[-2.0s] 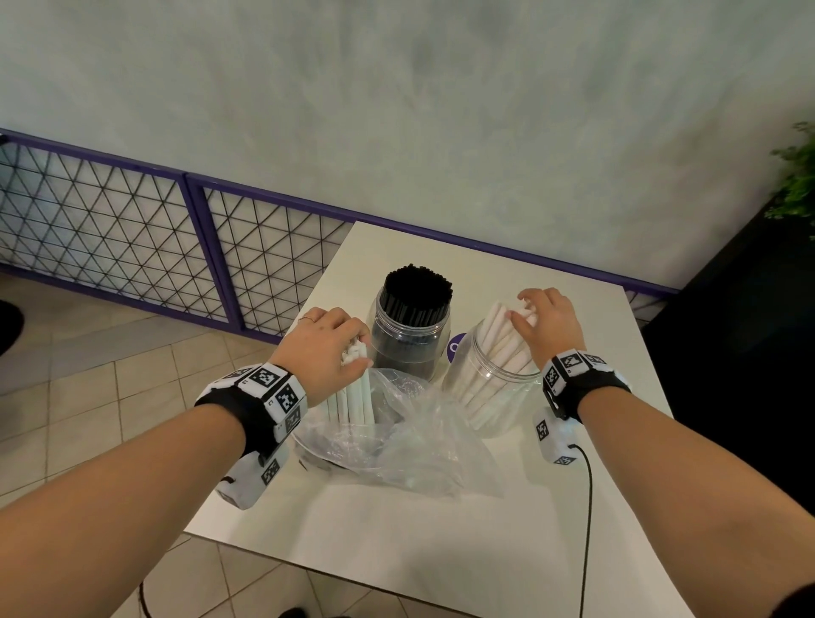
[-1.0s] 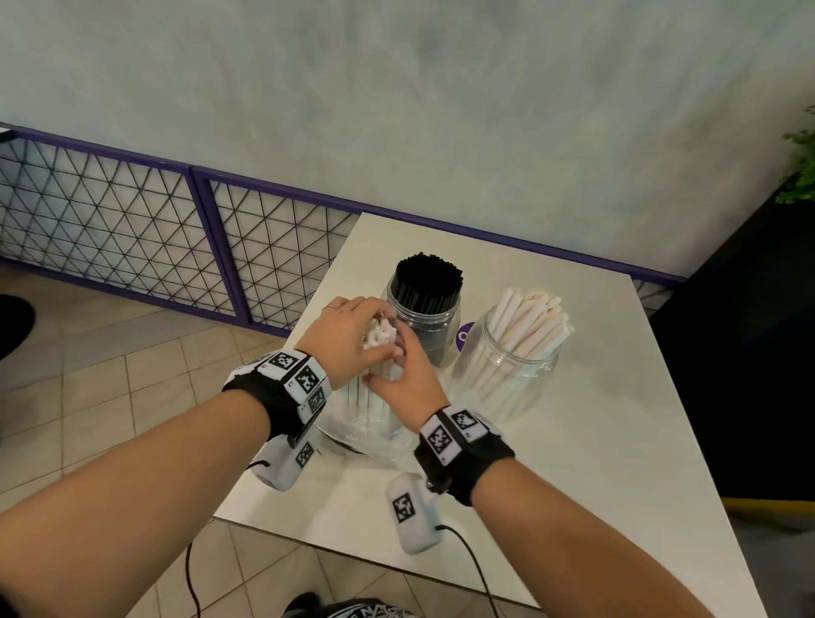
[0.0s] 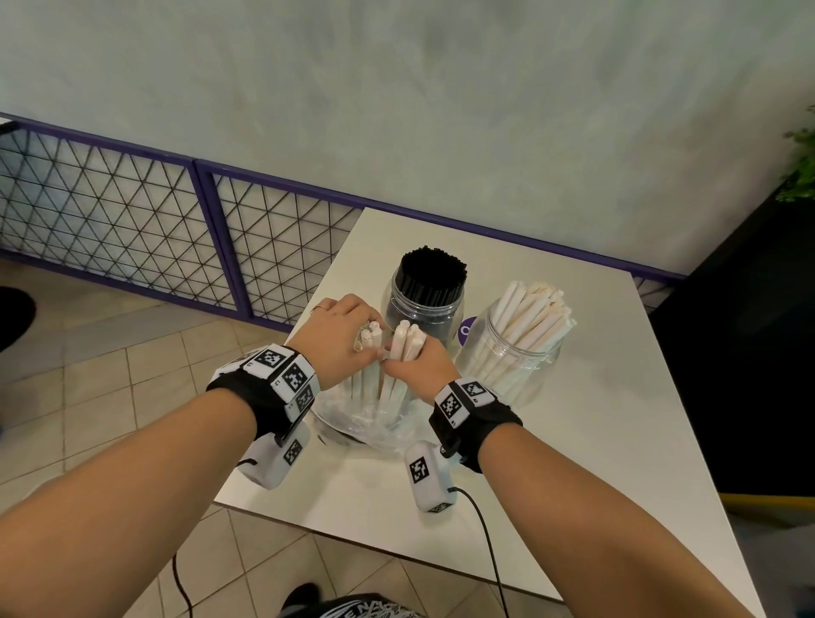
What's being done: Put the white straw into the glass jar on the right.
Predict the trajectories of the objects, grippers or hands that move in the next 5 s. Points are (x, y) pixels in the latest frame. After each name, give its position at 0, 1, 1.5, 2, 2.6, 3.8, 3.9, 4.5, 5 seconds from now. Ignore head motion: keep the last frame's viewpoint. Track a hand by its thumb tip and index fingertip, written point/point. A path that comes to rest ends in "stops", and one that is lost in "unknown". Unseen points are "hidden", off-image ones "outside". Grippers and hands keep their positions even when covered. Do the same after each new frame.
bunch of white wrapped straws: (400, 363) (418, 359) (545, 290) (544, 293) (504, 333) hidden hidden hidden hidden
left hand: (383, 354)/(380, 329) (389, 345)/(390, 328) (395, 341)/(399, 325) (395, 342)/(399, 327) (388, 340)/(391, 326) (387, 338)/(388, 325) (388, 337)/(389, 325) (381, 337)/(382, 304) (383, 361)/(386, 319)
right hand: (376, 360)/(388, 345) (396, 362)/(405, 352) (524, 280)/(524, 270) (529, 274)/(536, 269) (499, 294)/(511, 264) (509, 287)/(519, 273) (507, 287)/(516, 269) (381, 368)/(398, 311) (368, 369)/(379, 340)

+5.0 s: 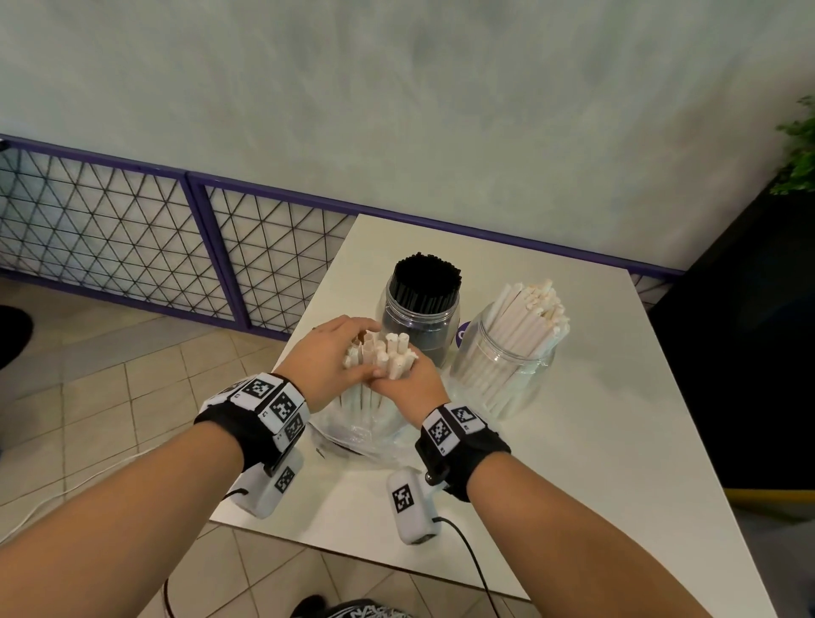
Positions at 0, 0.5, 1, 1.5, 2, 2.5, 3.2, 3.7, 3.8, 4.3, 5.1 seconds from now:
bunch of white wrapped straws: (395, 366) (408, 380) (528, 296) (534, 301) (507, 324) hidden hidden hidden hidden hidden hidden
bunch of white wrapped straws: (359, 382) (355, 388) (357, 386) (359, 385) (357, 384) (358, 383) (357, 379) (356, 378) (357, 379) (357, 377) (349, 359)
left hand: (378, 373)/(380, 330) (369, 358)/(367, 347) (372, 351)/(372, 340) (376, 351)/(375, 340) (371, 350)/(370, 339) (372, 348)/(372, 337) (371, 344)/(370, 333) (369, 343)/(368, 332) (370, 344)/(369, 333) (374, 348)/(369, 312) (370, 369)/(363, 333)
right hand: (363, 381)/(374, 351) (389, 374)/(394, 368) (503, 286)/(498, 282) (521, 276)/(533, 268) (507, 283)/(523, 246) (501, 329)/(508, 296) (488, 304)/(508, 283) (493, 297)/(510, 279) (489, 299)/(510, 273) (368, 370)/(388, 313) (350, 388)/(365, 354)

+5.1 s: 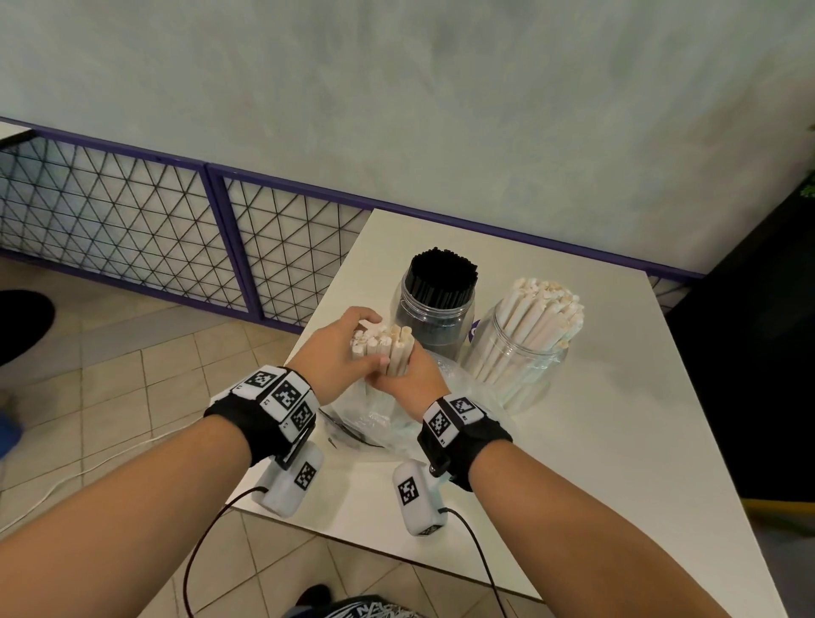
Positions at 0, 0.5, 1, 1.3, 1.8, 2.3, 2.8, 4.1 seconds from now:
bunch of white wrapped straws: (397, 357) (419, 355) (514, 307) (604, 256) (526, 315) hidden hidden hidden
bunch of white wrapped straws: (364, 350) (361, 346) (373, 366) stops
left hand: (385, 361)/(379, 325) (377, 347)/(375, 337) (385, 336)/(389, 333) (386, 337)/(392, 332) (382, 336)/(387, 331) (383, 337)/(388, 332) stops
right hand: (364, 380)/(379, 346) (398, 362)/(405, 346) (504, 292)/(496, 282) (590, 239)/(584, 230) (550, 257)/(581, 226) (527, 312)/(543, 276) (512, 311)/(533, 277) (569, 298)/(569, 293)

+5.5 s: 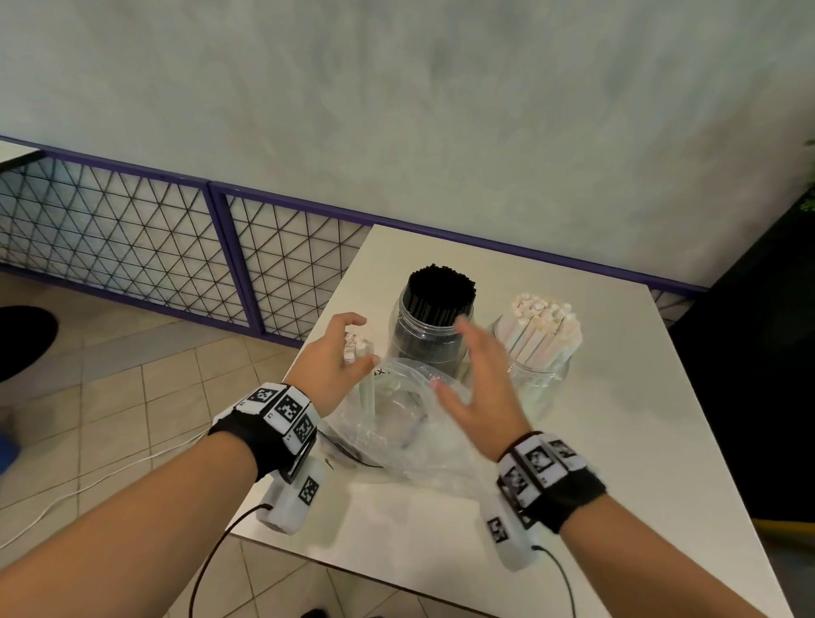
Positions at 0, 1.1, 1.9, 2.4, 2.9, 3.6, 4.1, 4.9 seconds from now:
bunch of white wrapped straws: (362, 380) (363, 367) (430, 382) (603, 302) (577, 293) (565, 294) (549, 311) hidden
left hand: (378, 354)/(368, 325) (341, 358)/(349, 352) (325, 426)/(343, 404) (354, 374)/(368, 365) (500, 382)/(518, 348) (503, 365)/(512, 348) (535, 359)/(505, 307) (536, 335)/(539, 277)
right hand: (438, 373)/(467, 317) (333, 372)/(346, 369) (391, 394)/(404, 393) (529, 308)/(536, 305) (531, 297)/(541, 300) (525, 313)/(549, 297) (524, 356)/(576, 304) (546, 365)/(587, 325)

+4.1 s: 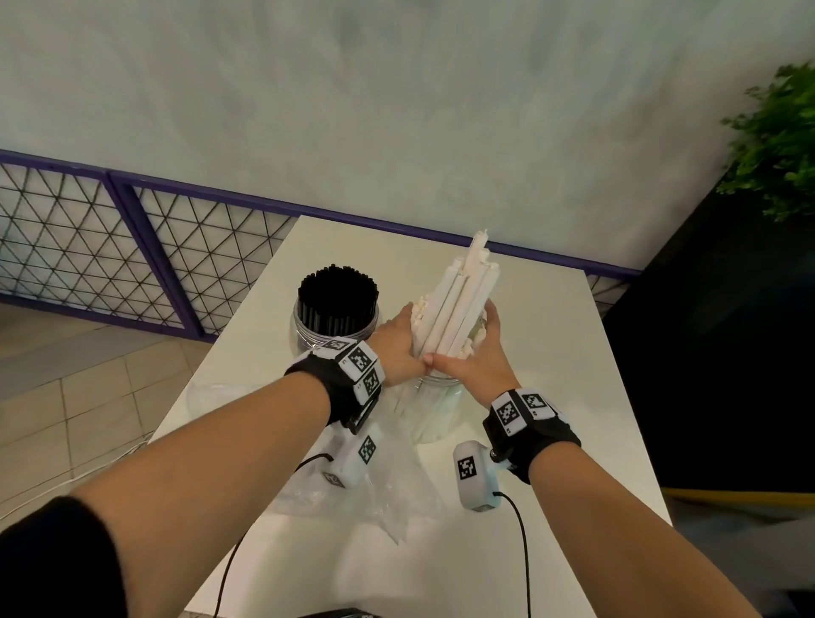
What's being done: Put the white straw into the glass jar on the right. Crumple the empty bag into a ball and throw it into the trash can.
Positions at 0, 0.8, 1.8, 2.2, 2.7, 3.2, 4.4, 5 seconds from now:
clear plastic bag: (363, 471) (363, 471) (363, 471) (363, 471) (363, 471) (363, 471) (363, 471) (361, 423)
left hand: (436, 368)/(413, 309) (431, 344)/(437, 278) (428, 365)/(408, 297) (421, 337)/(418, 292) (424, 335)/(419, 316) (391, 340)/(398, 317) (225, 440)/(212, 445) (189, 389)/(187, 380)
right hand: (427, 364)/(486, 303) (449, 374)/(494, 327) (430, 368)/(487, 306) (427, 335)/(487, 293) (427, 354)/(440, 306) (411, 342)/(412, 294) (325, 558)/(355, 508) (424, 451)/(422, 451)

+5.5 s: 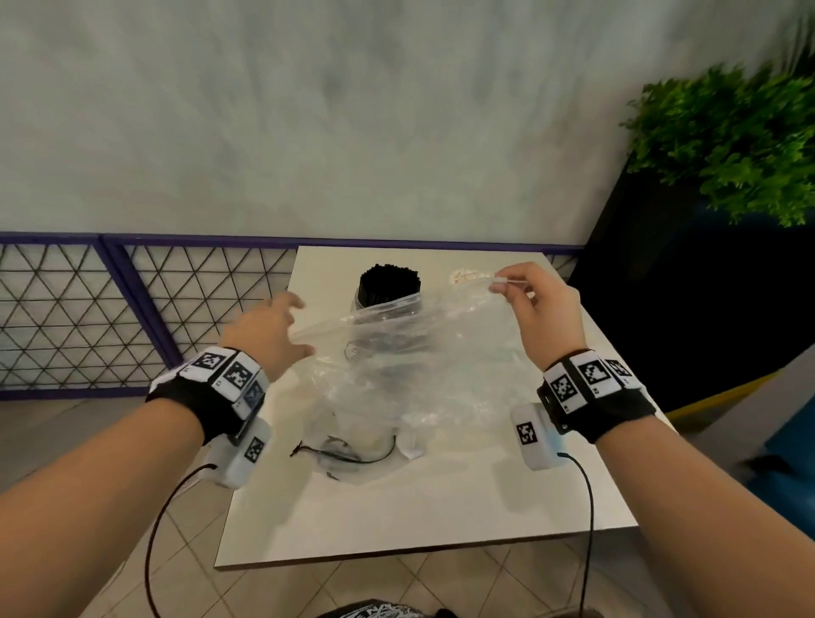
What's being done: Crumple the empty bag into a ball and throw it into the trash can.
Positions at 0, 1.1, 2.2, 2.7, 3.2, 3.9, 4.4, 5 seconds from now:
clear plastic bag: (414, 357) (363, 306) (404, 312) (369, 286) (326, 288) (373, 292) (368, 285) (401, 297)
left hand: (317, 345)/(299, 312) (289, 320)/(305, 316) (310, 324)/(320, 313) (405, 312)/(397, 304) (332, 325)/(339, 314) (361, 347)/(369, 346) (420, 295)/(412, 316) (402, 314)/(406, 316)
right hand: (502, 281)/(499, 276) (479, 367)/(472, 340) (452, 321)/(468, 306) (446, 356)/(395, 326) (406, 391)/(448, 297) (436, 309)/(425, 286) (409, 337)/(387, 277) (391, 279)/(406, 211)

